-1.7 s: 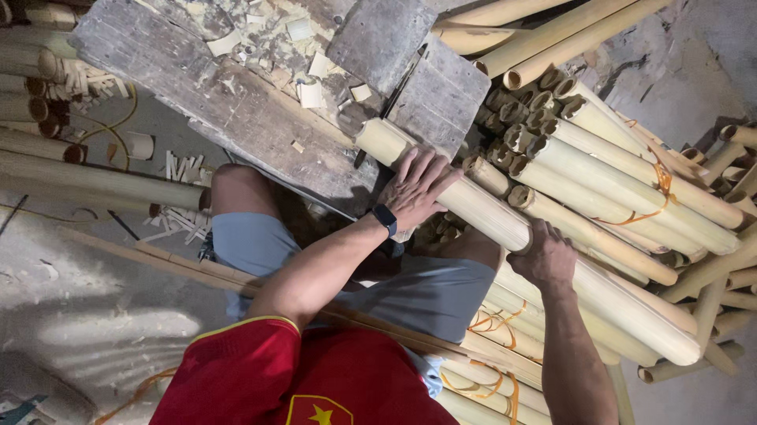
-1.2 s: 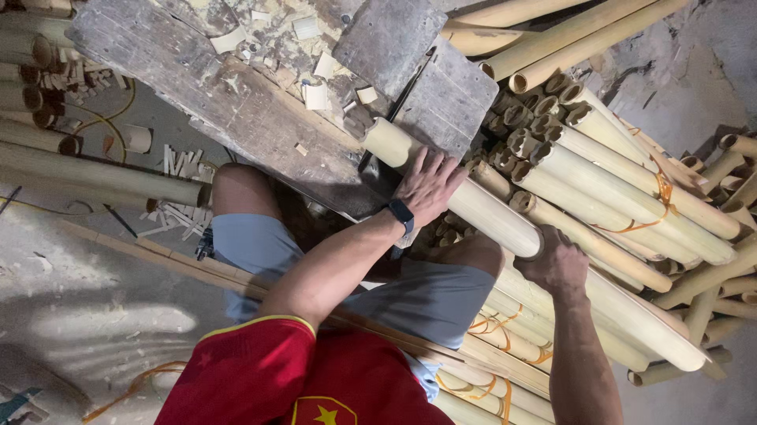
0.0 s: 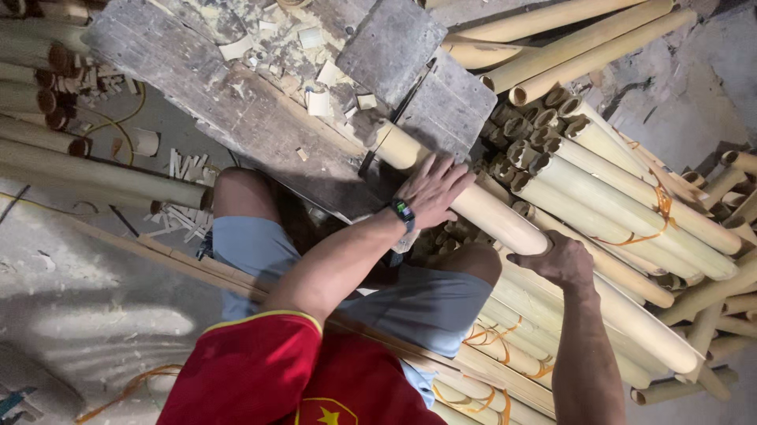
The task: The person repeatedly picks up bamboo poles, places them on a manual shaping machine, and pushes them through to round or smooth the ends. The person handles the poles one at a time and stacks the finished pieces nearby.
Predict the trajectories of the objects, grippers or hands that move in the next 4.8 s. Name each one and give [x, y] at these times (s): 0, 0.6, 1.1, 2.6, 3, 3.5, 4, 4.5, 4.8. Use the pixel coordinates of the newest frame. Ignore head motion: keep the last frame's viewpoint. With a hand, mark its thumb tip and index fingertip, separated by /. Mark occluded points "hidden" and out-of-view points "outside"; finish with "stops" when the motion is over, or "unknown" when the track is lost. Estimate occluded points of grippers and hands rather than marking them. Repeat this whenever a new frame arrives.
pale bamboo pole: [535, 246] [550, 271] [571, 353] hidden hidden hidden hidden hidden hidden
cream bamboo pole: hidden hidden [509, 384] [509, 384] [509, 384] [498, 368] [516, 379] [524, 391] [513, 402]
thin bamboo measuring stick: hidden [562, 270] [592, 373] [495, 376] [478, 337] [448, 329] [485, 357] [484, 386] [512, 406]
bunch of thin bamboo strips: [260, 290] [260, 290] [260, 290] [260, 290] [260, 290] [244, 304] [234, 308] [247, 303] [251, 298]
left hand: [464, 218]/[476, 167] [449, 234]/[464, 181] [397, 299]/[408, 264] [512, 319]/[521, 290] [489, 302]/[492, 290] [337, 346]/[344, 324] [313, 357]/[315, 350] [296, 354]/[309, 332] [426, 382]/[459, 338]
right hand: [507, 258]/[537, 231] [516, 264]/[540, 249] [544, 350]/[585, 365] [461, 391]/[438, 394] [482, 330]/[459, 329] [438, 321]/[425, 324] [471, 342]/[462, 340] [494, 367]/[482, 358] [465, 375]/[454, 366]

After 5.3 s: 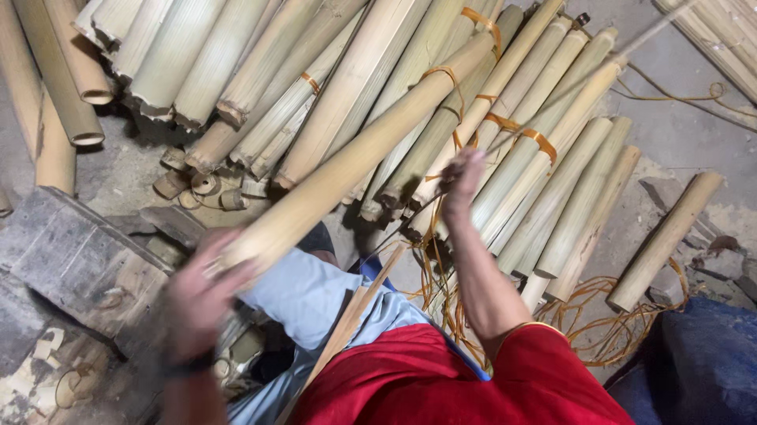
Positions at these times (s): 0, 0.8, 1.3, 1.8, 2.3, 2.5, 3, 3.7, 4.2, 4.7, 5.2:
cream bamboo pole: [355, 156] [213, 266] [202, 262] [228, 170] [164, 160] [144, 156] [119, 158] [135, 143] [123, 138] [235, 139] [266, 155]
thin bamboo measuring stick: [520, 128] [238, 240] [234, 234] [233, 152] [205, 113] [185, 111] [155, 109] [173, 92] [160, 88] hidden hidden
bamboo ring offcut: [73, 385] [73, 385] [73, 385] [73, 385] [73, 385] [73, 385] [73, 385] [73, 385] [73, 385] [42, 362] outside
left hand: [247, 269]/[235, 239] outside outside [58, 356]/[22, 378] [151, 241]/[75, 234] [135, 241]/[57, 234] [99, 243]/[56, 221] [117, 234]/[48, 206] [128, 229]/[26, 198] [44, 344]/[18, 361] outside
right hand: [481, 145]/[460, 156] [245, 276]/[210, 252] [257, 263]/[219, 223] [280, 157]/[242, 131] [247, 124]/[206, 96] [230, 123]/[184, 93] [192, 130]/[149, 91] [214, 122]/[190, 78] [206, 128]/[179, 82] [269, 139]/[232, 103] [300, 160]/[271, 128]

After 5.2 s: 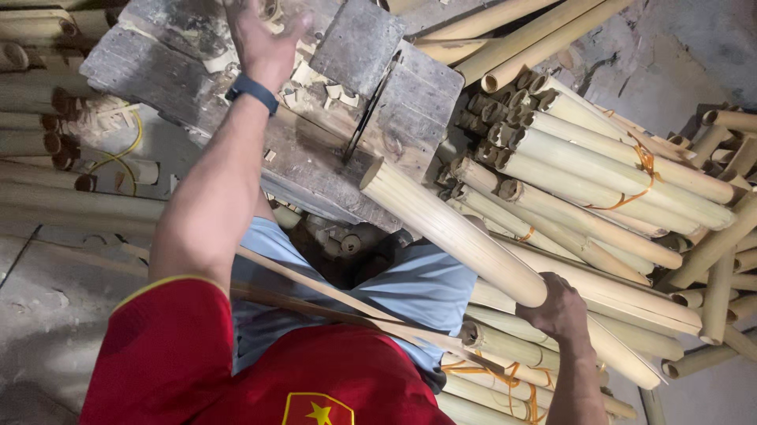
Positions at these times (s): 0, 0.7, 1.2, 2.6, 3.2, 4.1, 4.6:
cream bamboo pole: [515, 277] [450, 225] [445, 244] [512, 235] [518, 218] [526, 201] [525, 200]
thin bamboo measuring stick: hidden [457, 214] [442, 230] hidden [528, 213] [539, 196] [538, 194]
left hand: [312, 13]/outside [349, 156]/[309, 123] [316, 176]/[288, 170] [457, 212]/[442, 206] [433, 191]/[444, 148] [446, 185]/[451, 134] [438, 179]/[452, 136]
right hand: [518, 304]/[534, 278] [492, 243]/[489, 226] [471, 268]/[447, 256] [498, 256]/[524, 229] [513, 240]/[527, 209] [520, 228]/[544, 200] [513, 224]/[539, 195]

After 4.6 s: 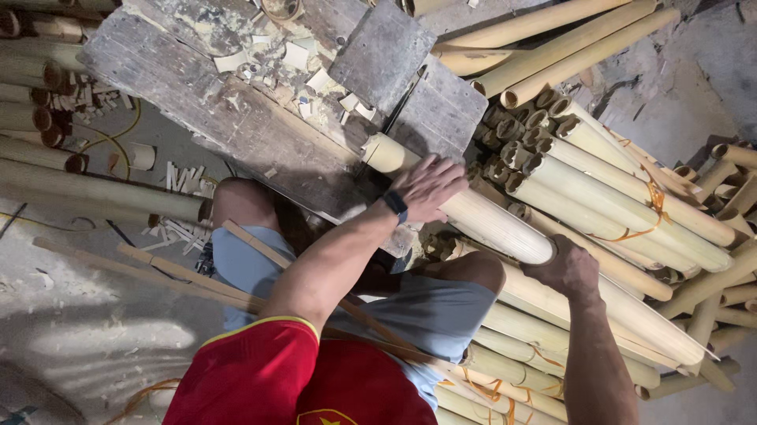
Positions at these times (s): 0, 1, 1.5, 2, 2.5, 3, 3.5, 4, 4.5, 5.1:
cream bamboo pole: [535, 248] [544, 251] [568, 253] [605, 161] hidden hidden hidden hidden hidden hidden
tan bamboo pole: [577, 242] [577, 242] [577, 242] [577, 242] [577, 242] [577, 242] [577, 242] [559, 266] [563, 300] [518, 331]
thin bamboo measuring stick: [546, 238] [556, 244] [595, 300] [532, 403] [519, 361] [480, 390] [482, 395] outside outside [516, 380]
left hand: [449, 217]/[469, 175] [442, 203]/[461, 154] [426, 316]/[415, 279] [611, 175]/[612, 135] [470, 350]/[479, 336] [299, 362]/[311, 345] [496, 281]/[500, 269] [477, 244]/[507, 208] [489, 284]/[475, 260] [355, 289]/[386, 268]
right hand: [518, 266]/[548, 238] [520, 266]/[545, 240] [589, 283]/[616, 300] [532, 408]/[530, 420] [484, 392]/[461, 392] [478, 386]/[466, 379] [483, 415]/[473, 417] outside outside [519, 400]/[531, 380]

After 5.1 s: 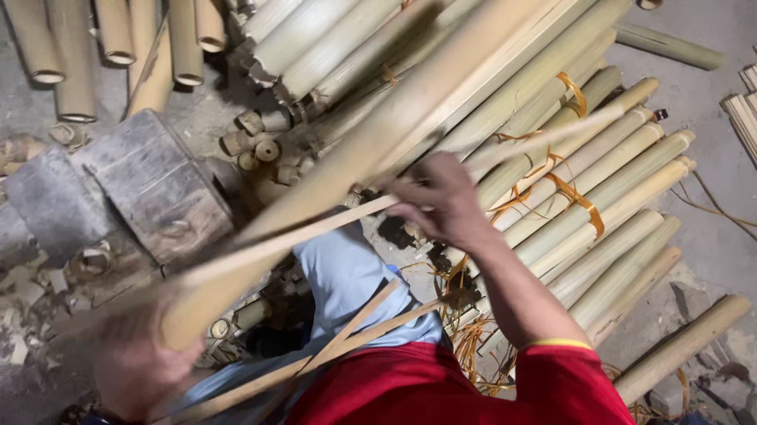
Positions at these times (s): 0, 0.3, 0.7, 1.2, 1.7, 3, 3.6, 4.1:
tan bamboo pole: [337, 171] [327, 235] [337, 229] [335, 206] [304, 141] [279, 105] [276, 97] [289, 100]
thin bamboo measuring stick: [373, 208] [318, 223] [329, 215] [349, 185] [317, 122] [290, 83] [289, 73] [302, 72]
left hand: [203, 327]/[184, 292] [193, 378]/[151, 357] [160, 376]/[151, 373] [144, 341]/[134, 338] [231, 206]/[184, 180] [194, 179]/[146, 155] [198, 168]/[146, 137] [209, 183]/[154, 149]
right hand: [393, 217]/[388, 188] [322, 237]/[312, 211] [331, 235]/[322, 211] [375, 193]/[352, 176] [340, 136]/[310, 109] [320, 118]/[298, 69] [311, 122]/[299, 67] [325, 118]/[295, 74]

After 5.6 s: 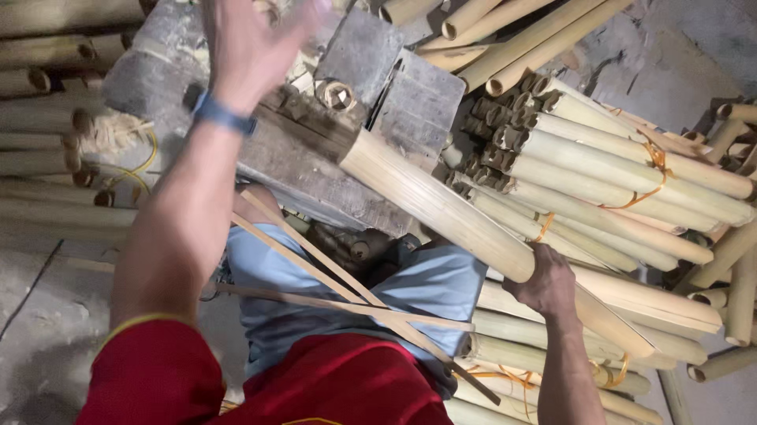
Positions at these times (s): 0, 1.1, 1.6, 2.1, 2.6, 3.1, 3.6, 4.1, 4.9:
tan bamboo pole: [497, 248] [446, 224] [581, 212] [542, 174] [471, 227] [522, 235] [526, 216] [535, 209] [532, 204]
thin bamboo measuring stick: [503, 238] [450, 215] [581, 201] [522, 211] [477, 218] [527, 227] [536, 212] [546, 205] [547, 201]
bunch of thin bamboo strips: [325, 293] [325, 293] [325, 293] [307, 316] [272, 310] stops
left hand: [344, 58]/outside [318, 164]/[290, 155] [365, 285]/[366, 239] [345, 332]/[369, 301] [422, 151]/[432, 150] [441, 223]/[431, 212] [440, 193]/[449, 151] [432, 158]/[440, 137] [438, 162]/[448, 132]
right hand: [503, 277]/[527, 242] [458, 249]/[434, 247] [688, 256]/[669, 253] [555, 259]/[568, 229] [534, 303]/[519, 270] [514, 251]/[529, 223] [524, 237]/[533, 204] [527, 223]/[549, 198] [523, 227]/[548, 200]

